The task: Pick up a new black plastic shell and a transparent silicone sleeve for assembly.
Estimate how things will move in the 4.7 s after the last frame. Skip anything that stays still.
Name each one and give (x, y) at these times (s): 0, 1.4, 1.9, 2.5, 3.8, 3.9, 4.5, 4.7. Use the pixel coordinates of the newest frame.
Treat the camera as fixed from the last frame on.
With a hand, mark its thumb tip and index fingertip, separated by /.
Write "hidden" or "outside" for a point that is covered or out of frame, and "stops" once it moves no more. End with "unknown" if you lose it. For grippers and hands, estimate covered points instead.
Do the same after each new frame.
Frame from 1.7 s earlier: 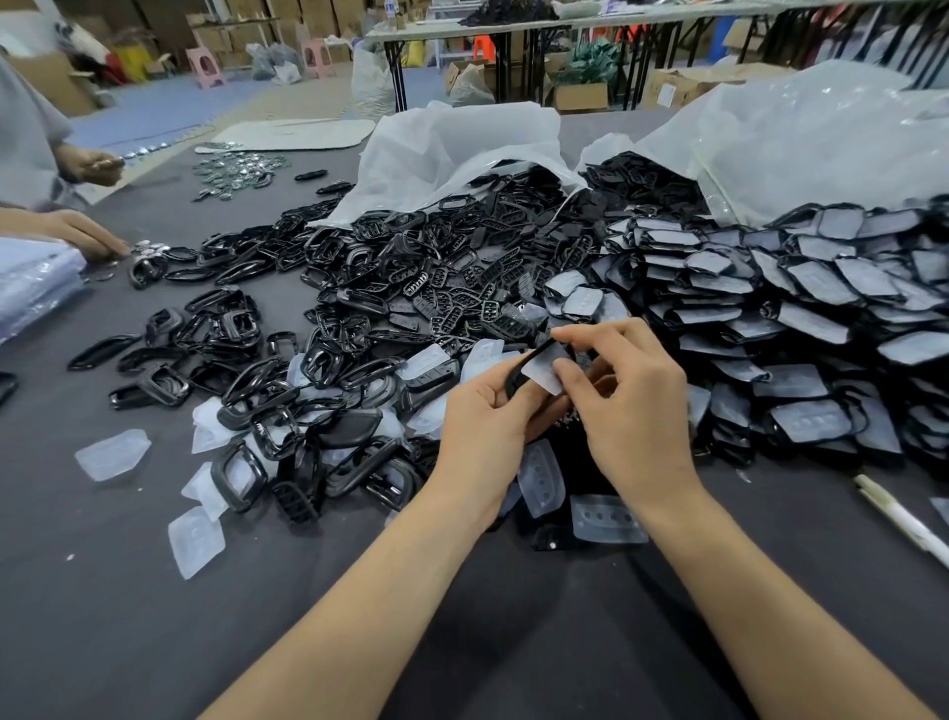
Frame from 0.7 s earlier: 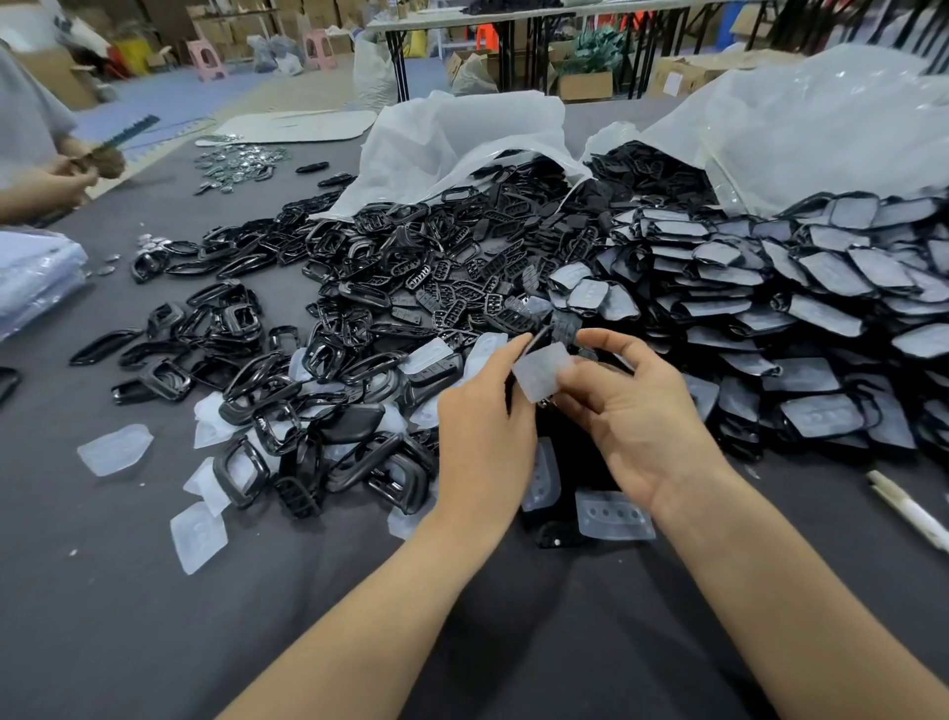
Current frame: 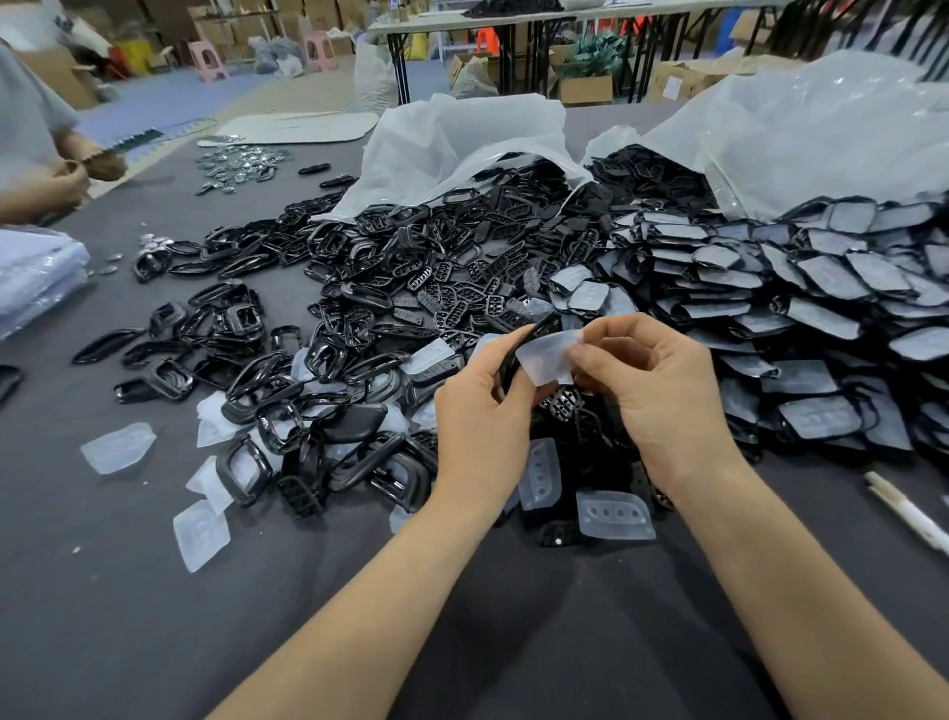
black plastic key fob shell: (529, 341) (545, 344) (551, 359) (552, 363) (557, 375) (559, 376) (571, 382) (575, 382)
translucent silicone sleeve: (549, 356) (553, 357) (562, 366) (562, 370) (564, 380) (568, 380) (580, 386) (584, 386)
left hand: (539, 356)/(544, 316) (546, 356)/(564, 308) (573, 367)/(581, 342) (574, 375)/(580, 358) (549, 368)/(554, 372) (552, 368)/(559, 373) (561, 369)/(567, 377) (568, 372)/(571, 381)
right hand: (565, 349)/(576, 341) (567, 332)/(590, 304) (577, 348)/(573, 342) (577, 356)/(583, 351) (566, 356)/(562, 361) (563, 357)/(563, 360) (584, 358)/(576, 362) (590, 356)/(577, 364)

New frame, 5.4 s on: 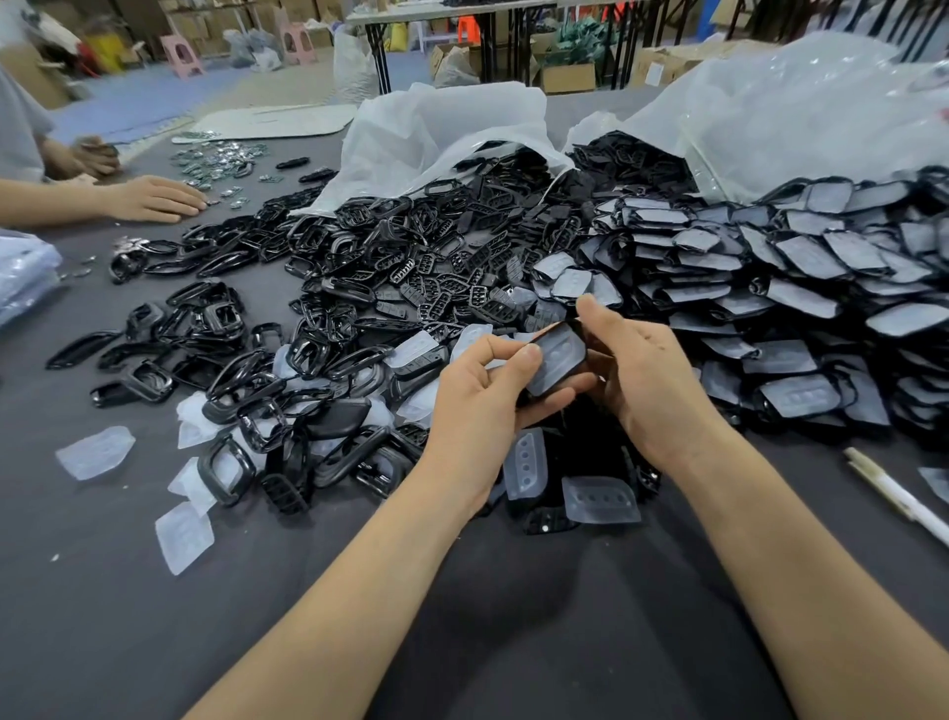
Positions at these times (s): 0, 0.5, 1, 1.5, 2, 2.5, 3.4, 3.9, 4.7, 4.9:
black plastic key fob shell: (550, 361) (548, 366) (534, 373) (541, 361) (537, 364) (547, 353) (538, 362) (547, 371) (563, 360) (564, 359)
translucent silicone sleeve: (555, 359) (549, 368) (540, 379) (546, 360) (541, 362) (548, 355) (541, 361) (550, 373) (565, 360) (567, 358)
left hand: (535, 348)/(542, 362) (532, 353)/(540, 369) (537, 354)/(532, 365) (525, 355)/(542, 355) (518, 361)/(534, 356) (521, 348)/(540, 345) (520, 357)/(527, 359) (527, 365)/(544, 358) (545, 382)/(565, 352) (545, 378)/(569, 348)
right hand: (570, 297)/(545, 352) (559, 327)/(548, 358) (547, 332)/(539, 359) (566, 317)/(552, 353) (563, 320)/(551, 341) (566, 317)/(550, 344) (562, 316)/(552, 339) (534, 355)/(545, 344) (538, 358)/(556, 336) (533, 364)/(554, 334)

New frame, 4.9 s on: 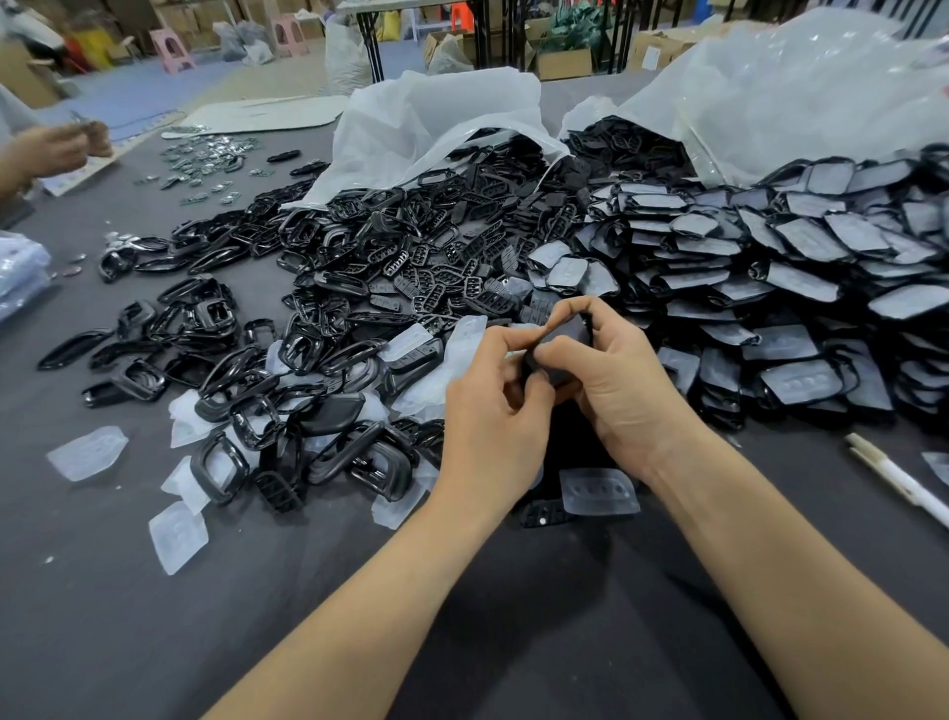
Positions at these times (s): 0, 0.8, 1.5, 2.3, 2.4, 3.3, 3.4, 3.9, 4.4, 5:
black plastic key fob shell: (559, 350) (564, 349) (556, 347) (552, 343) (550, 341) (524, 336) (522, 336) (514, 333) (526, 318) (521, 323)
translucent silicone sleeve: (562, 349) (568, 345) (561, 344) (561, 339) (560, 336) (593, 298) (597, 290) (540, 337) (534, 339) (530, 332)
left hand: (540, 370)/(564, 339) (545, 378)/(565, 334) (530, 375)/(552, 344) (523, 353)/(550, 328) (524, 349)/(548, 317) (513, 348)/(520, 319) (514, 346)/(517, 318) (522, 343)/(521, 313) (542, 329)/(543, 299) (521, 336)/(522, 286)
right hand: (528, 355)/(548, 325) (532, 367)/(548, 329) (524, 350)/(546, 330) (528, 335)/(539, 337) (523, 335)/(536, 331) (619, 273)/(607, 266) (622, 271)/(614, 260) (561, 324)/(565, 311) (538, 317)/(556, 308) (541, 306)/(552, 296)

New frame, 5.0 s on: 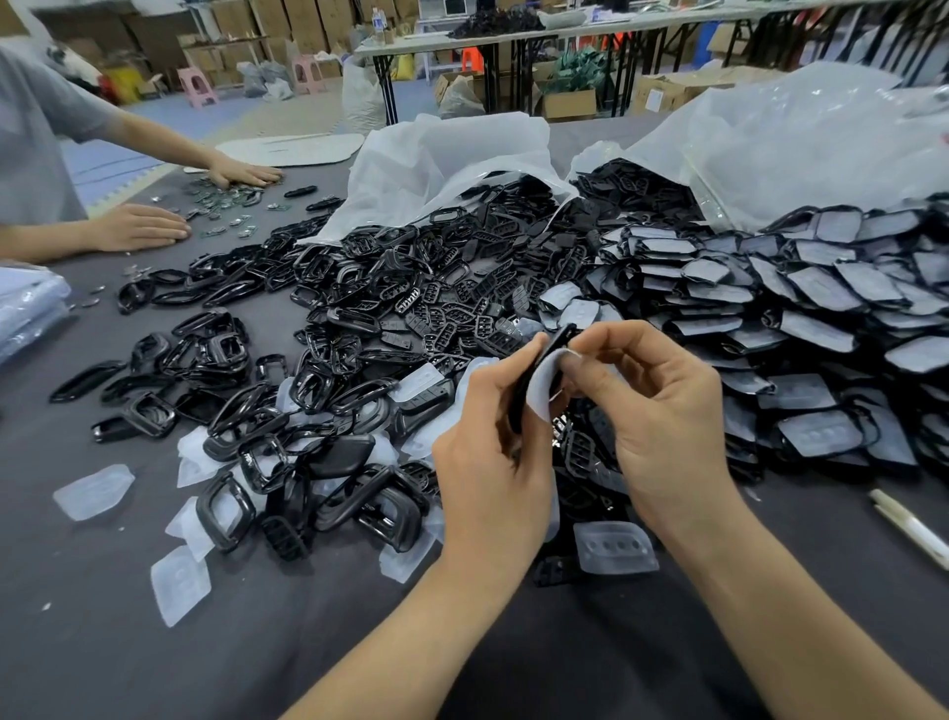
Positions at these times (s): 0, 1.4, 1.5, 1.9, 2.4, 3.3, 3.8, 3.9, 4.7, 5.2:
black plastic key fob shell: (535, 374) (542, 386) (540, 388) (537, 395) (540, 402) (532, 411) (534, 413) (539, 408) (548, 398) (543, 408)
translucent silicone sleeve: (544, 383) (547, 385) (547, 385) (544, 394) (546, 400) (538, 409) (537, 411) (542, 406) (550, 398) (547, 408)
left hand: (535, 386)/(537, 337) (550, 383)/(554, 359) (550, 388)/(560, 364) (531, 368)/(549, 366) (532, 383)/(535, 381) (521, 399)/(534, 400) (526, 409)/(531, 400) (528, 405)/(547, 389) (524, 395)/(554, 378) (537, 402)/(558, 393)
right hand: (555, 357)/(567, 349) (559, 375)/(559, 366) (562, 376)/(561, 369) (555, 385)/(555, 387) (555, 390)/(562, 399) (550, 401)/(556, 402) (549, 392)/(552, 394) (556, 387)/(558, 390) (565, 378)/(564, 381) (560, 386)/(558, 390)

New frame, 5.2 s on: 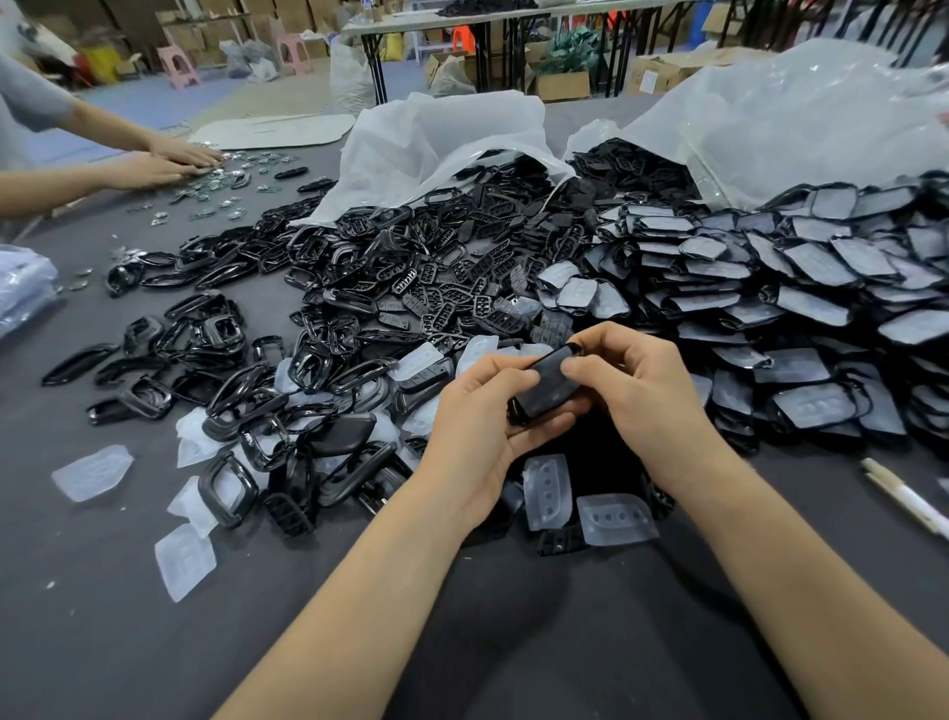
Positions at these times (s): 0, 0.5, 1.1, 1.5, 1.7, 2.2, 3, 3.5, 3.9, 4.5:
black plastic key fob shell: (544, 383) (569, 390) (578, 391) (580, 395) (581, 396) (578, 392) (568, 390) (568, 395) (562, 396) (540, 398)
translucent silicone sleeve: (547, 383) (571, 390) (579, 392) (583, 399) (584, 399) (581, 392) (570, 390) (570, 395) (563, 396) (541, 398)
left hand: (537, 377)/(559, 367) (555, 394)/(586, 390) (560, 400)/(588, 401) (562, 402)/(590, 407) (564, 401)/(596, 404) (565, 397)/(596, 397) (565, 385)/(585, 393) (563, 390)/(586, 394) (548, 383)/(574, 401) (535, 382)/(536, 398)
right hand: (560, 362)/(559, 365) (572, 359)/(571, 359) (545, 375)/(564, 366) (570, 375)/(571, 377) (577, 369)/(578, 375) (577, 358)/(577, 371) (568, 354)/(577, 363) (570, 359)/(578, 368) (564, 373)/(568, 376) (550, 389)/(566, 390)

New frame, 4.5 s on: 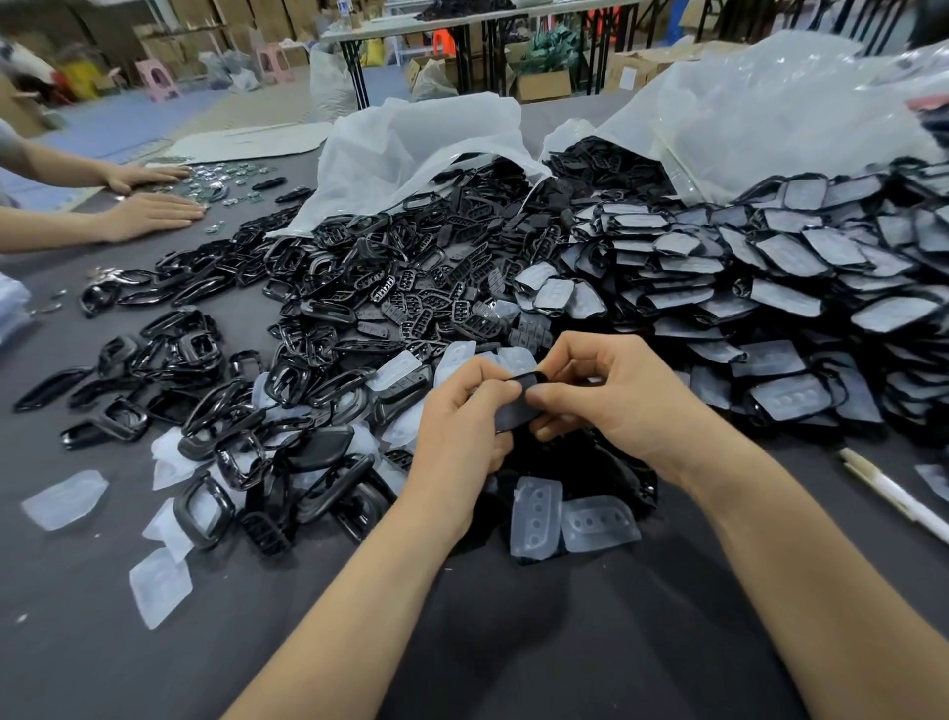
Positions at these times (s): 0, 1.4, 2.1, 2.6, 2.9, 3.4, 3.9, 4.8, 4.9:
black plastic key fob shell: (515, 402) (527, 385) (531, 380) (572, 380) (546, 364) (543, 360) (548, 351) (570, 367) (582, 373)
translucent silicone sleeve: (516, 402) (527, 385) (532, 380) (577, 376) hidden hidden hidden hidden (593, 362)
left hand: (509, 387)/(508, 403) (496, 377)/(521, 375) (512, 388)/(526, 349) (534, 399)/(568, 366) (535, 384)/(547, 350) (527, 380)/(550, 352) (527, 372)/(561, 345) (544, 385)/(581, 343) (546, 395)/(581, 347)
right hand: (525, 393)/(541, 393) (543, 377)/(551, 372) (553, 373)/(553, 354) (577, 371)/(572, 360) (590, 350)/(568, 346) (586, 328)/(567, 346) (580, 319)/(562, 329) (590, 302)/(590, 340) (576, 331)/(587, 351)

